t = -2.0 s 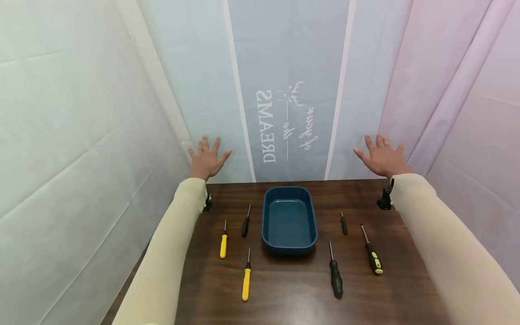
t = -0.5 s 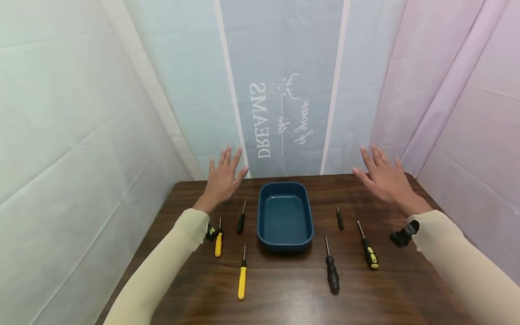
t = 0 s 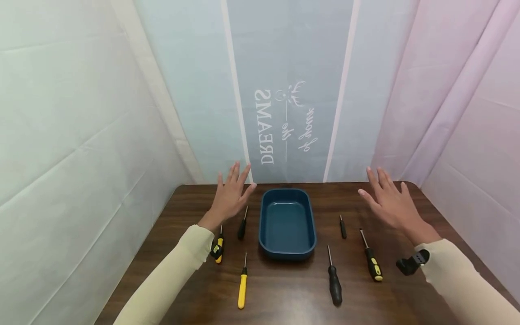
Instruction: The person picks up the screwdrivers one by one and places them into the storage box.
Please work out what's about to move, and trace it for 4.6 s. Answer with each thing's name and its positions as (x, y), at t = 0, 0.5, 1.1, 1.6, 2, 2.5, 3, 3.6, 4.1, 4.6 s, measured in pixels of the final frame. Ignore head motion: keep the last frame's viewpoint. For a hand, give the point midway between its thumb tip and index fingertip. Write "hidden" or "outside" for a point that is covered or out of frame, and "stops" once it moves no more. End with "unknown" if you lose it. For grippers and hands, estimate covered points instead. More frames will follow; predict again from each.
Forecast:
left hand: (255, 175) (261, 186) (265, 198) (269, 205) (270, 210) (273, 213) unknown
right hand: (372, 181) (376, 192) (380, 212) (380, 228) (379, 241) (379, 248) (380, 250) (376, 254) (375, 258) (376, 260)

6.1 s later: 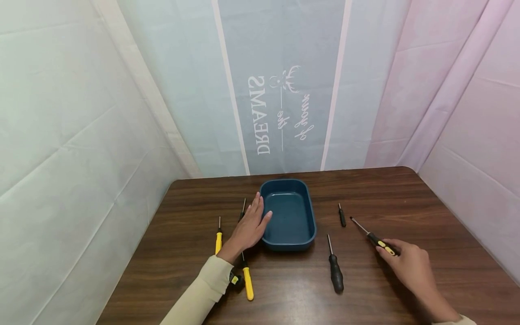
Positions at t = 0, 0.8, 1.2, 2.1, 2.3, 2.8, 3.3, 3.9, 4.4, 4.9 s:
black and yellow screwdriver: (378, 241) (385, 230) (381, 223) (371, 217) (370, 216) (362, 214) (347, 212) (336, 210) (330, 211) (324, 213)
right hand: (387, 248) (397, 239) (392, 228) (380, 221) (378, 220) (371, 217) (356, 216) (344, 216) (339, 216) (332, 219)

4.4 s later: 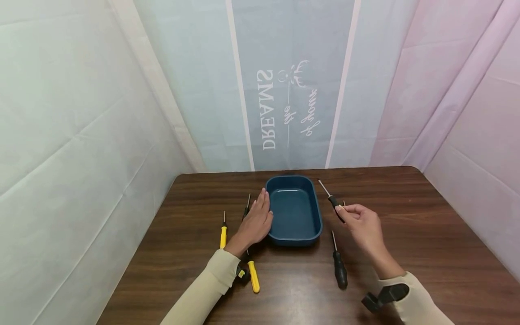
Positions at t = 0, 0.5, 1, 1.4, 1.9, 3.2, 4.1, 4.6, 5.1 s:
black and yellow screwdriver: (335, 204) (329, 205) (322, 206) (318, 204) (314, 203) (303, 209) (293, 209) (292, 212) (292, 214)
right hand: (343, 210) (337, 212) (330, 212) (326, 210) (321, 208) (307, 215) (297, 214) (297, 215) (298, 221)

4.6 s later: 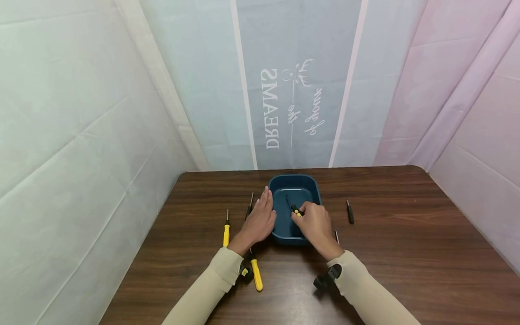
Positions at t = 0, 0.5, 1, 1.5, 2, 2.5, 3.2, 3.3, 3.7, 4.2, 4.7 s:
right hand: (300, 216) (302, 222) (300, 225) (300, 227) (299, 228) (299, 227) (295, 211) (295, 209) (296, 202) (299, 200) (304, 196)

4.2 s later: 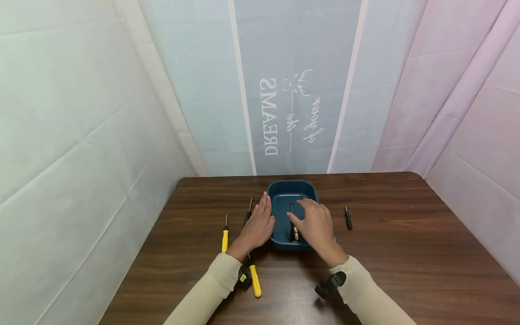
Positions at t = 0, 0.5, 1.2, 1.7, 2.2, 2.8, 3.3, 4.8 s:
right hand: (297, 209) (302, 204) (313, 209) (321, 215) (333, 213) (343, 211) (347, 211) (362, 214)

